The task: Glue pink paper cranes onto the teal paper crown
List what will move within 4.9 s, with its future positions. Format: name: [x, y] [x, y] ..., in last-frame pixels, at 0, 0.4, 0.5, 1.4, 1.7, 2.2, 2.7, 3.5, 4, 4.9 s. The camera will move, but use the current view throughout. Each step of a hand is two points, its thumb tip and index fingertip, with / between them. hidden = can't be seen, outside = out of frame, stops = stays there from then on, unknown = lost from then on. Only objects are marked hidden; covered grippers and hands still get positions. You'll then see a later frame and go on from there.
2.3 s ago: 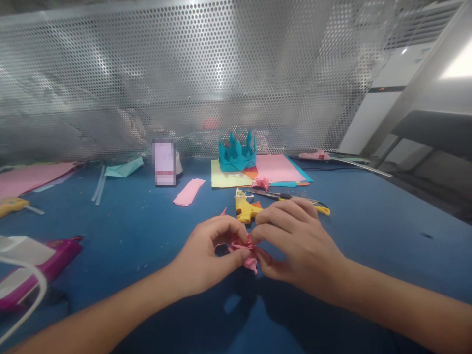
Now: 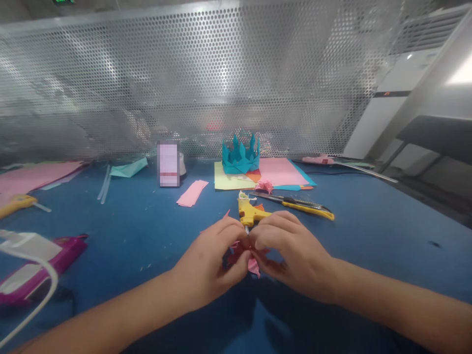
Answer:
yellow hot glue gun: [251, 213] [251, 213] [251, 213] [251, 213] [251, 213] [251, 213] [251, 213] [251, 213] [251, 214] [258, 189]
pink paper crane: [243, 246] [248, 243] [250, 245] [251, 241] [251, 240] [252, 240] [251, 243] [290, 190] stops
pink paper crane: hidden hidden hidden hidden hidden hidden hidden [224, 232] [226, 227] [238, 230]
left hand: [246, 252]/[251, 251] [248, 252]/[249, 249] [252, 255]/[249, 251] [242, 244]/[240, 242] [245, 249]/[242, 247] [246, 249]/[242, 245] [247, 254]/[243, 251] [221, 231]/[224, 219] [221, 227]/[223, 219] [233, 224]/[224, 214]
right hand: [255, 247]/[260, 255] [258, 245]/[256, 248] [259, 246]/[262, 254] [259, 236]/[255, 233] [260, 234]/[256, 239] [259, 234]/[257, 236] [259, 234]/[255, 239] [294, 179]/[288, 178] [265, 226]/[257, 213] [258, 212]/[256, 213]

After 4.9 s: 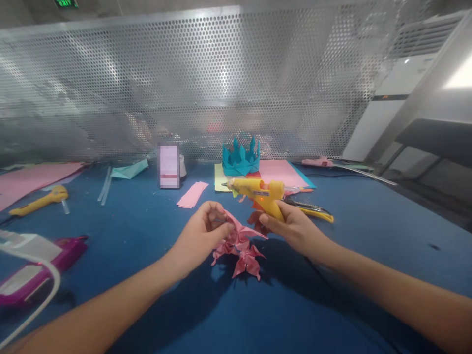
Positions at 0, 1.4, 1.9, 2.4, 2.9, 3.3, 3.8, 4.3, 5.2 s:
yellow hot glue gun: [260, 192] [269, 196] [262, 204] [263, 204] [265, 204] [265, 204] [263, 206] [262, 206] [266, 203]
pink paper crane: [240, 231] [223, 216] [216, 209] [217, 210] [218, 210] [219, 211] [217, 209] [217, 209] [220, 211]
left hand: [234, 225]/[226, 215] [227, 218]/[221, 214] [221, 209]/[217, 202] [222, 210]/[217, 201] [222, 210]/[218, 200] [225, 210]/[220, 200] [222, 209]/[219, 199] [222, 209]/[218, 199] [224, 214]/[222, 203]
right hand: [259, 213]/[257, 215] [267, 219]/[270, 221] [266, 223]/[258, 222] [266, 221]/[267, 229] [266, 221]/[275, 235] [266, 220]/[277, 235] [264, 224]/[277, 238] [264, 224]/[276, 238] [265, 220]/[275, 233]

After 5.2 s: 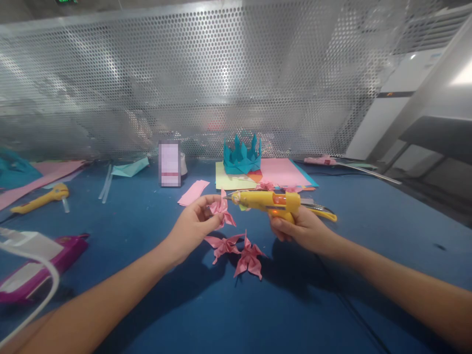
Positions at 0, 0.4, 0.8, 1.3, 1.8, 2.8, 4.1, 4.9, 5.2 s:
yellow hot glue gun: [271, 203] [268, 207] [259, 218] [250, 225] [255, 221] stops
pink paper crane: [222, 210] [221, 210] [214, 201] [229, 215] [240, 223] [250, 233] [251, 237] [252, 246] [251, 246]
left hand: [226, 214]/[224, 202] [225, 212]/[223, 201] [219, 204]/[213, 193] [232, 220]/[231, 208] [244, 232]/[243, 219] [254, 240]/[254, 230] [254, 255]/[254, 246] [261, 260]/[255, 244] [261, 260]/[256, 244]
right hand: [269, 220]/[279, 234] [267, 223]/[277, 231] [267, 225]/[260, 206] [267, 224]/[259, 214] [258, 242]/[261, 238] [269, 231]/[271, 238] [264, 235]/[263, 240] [268, 247]/[268, 253] [269, 247]/[267, 252]

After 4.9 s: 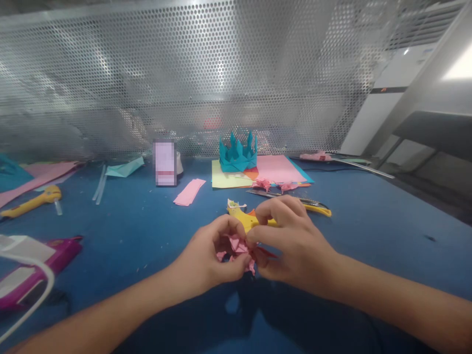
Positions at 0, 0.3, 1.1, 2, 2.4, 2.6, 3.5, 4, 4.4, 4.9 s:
pink paper crane: [240, 245] [239, 245] [238, 245] [234, 244] [235, 241] [235, 234] [234, 238] stops
left hand: [249, 258]/[243, 242] [249, 259]/[244, 243] [249, 255]/[241, 240] [246, 254]/[238, 252] [242, 254]/[237, 247] [238, 244]/[238, 234] [243, 245]/[241, 239] [244, 245]/[239, 240] [244, 246]/[238, 242] [248, 256]/[241, 240]
right hand: [257, 245]/[256, 252] [257, 245]/[255, 250] [257, 245]/[251, 245] [247, 246]/[250, 256] [248, 245]/[244, 240] [255, 235]/[250, 223] [255, 231]/[244, 234] [255, 233]/[249, 242] [250, 237]/[253, 247] [249, 238]/[253, 245]

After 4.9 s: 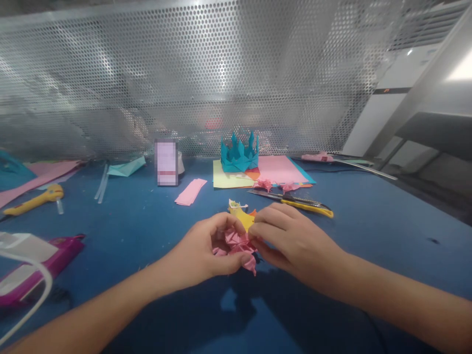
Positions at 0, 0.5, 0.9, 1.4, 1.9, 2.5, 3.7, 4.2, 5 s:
pink paper crane: [238, 241] [238, 245] [237, 245] [240, 244] [241, 243] [237, 263] [238, 240] [240, 246] [239, 253]
left hand: [251, 256]/[244, 239] [252, 262]/[246, 243] [252, 266]/[246, 247] [250, 261]/[245, 242] [253, 261]/[244, 241] [246, 257]/[239, 260] [238, 247]/[237, 247] [235, 249]/[235, 255] [240, 245]/[242, 255]
right hand: [253, 238]/[256, 244] [252, 246]/[257, 256] [252, 248]/[253, 255] [253, 244]/[252, 245] [254, 238]/[253, 245] [256, 245]/[252, 252] [257, 240]/[251, 245] [256, 243]/[252, 256] [253, 239]/[251, 241]

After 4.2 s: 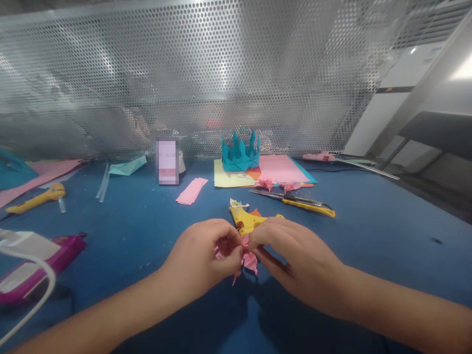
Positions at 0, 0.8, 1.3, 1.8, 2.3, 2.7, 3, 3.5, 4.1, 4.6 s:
pink paper crane: [243, 248] [242, 255] [242, 243] [258, 196] [261, 194] [268, 194] [268, 194] [268, 194] [264, 194] [255, 193]
pink paper crane: hidden hidden hidden [223, 253] [221, 248] [226, 238] [228, 222] [222, 223] [221, 238] [218, 240]
left hand: [237, 249]/[237, 256] [242, 246]/[244, 256] [241, 228]/[236, 238] [222, 218]/[229, 215] [230, 248]/[225, 243] [235, 234]/[232, 239] [233, 221]/[232, 220] [232, 214]/[229, 212] [228, 223]/[227, 223] [234, 214]/[231, 207]
right hand: [258, 244]/[254, 258] [255, 240]/[253, 242] [244, 254]/[250, 226] [263, 207]/[276, 190] [269, 195]/[271, 193] [259, 241]/[249, 247] [256, 257]/[252, 267] [263, 228]/[264, 240] [275, 194]/[269, 193] [267, 192]/[261, 194]

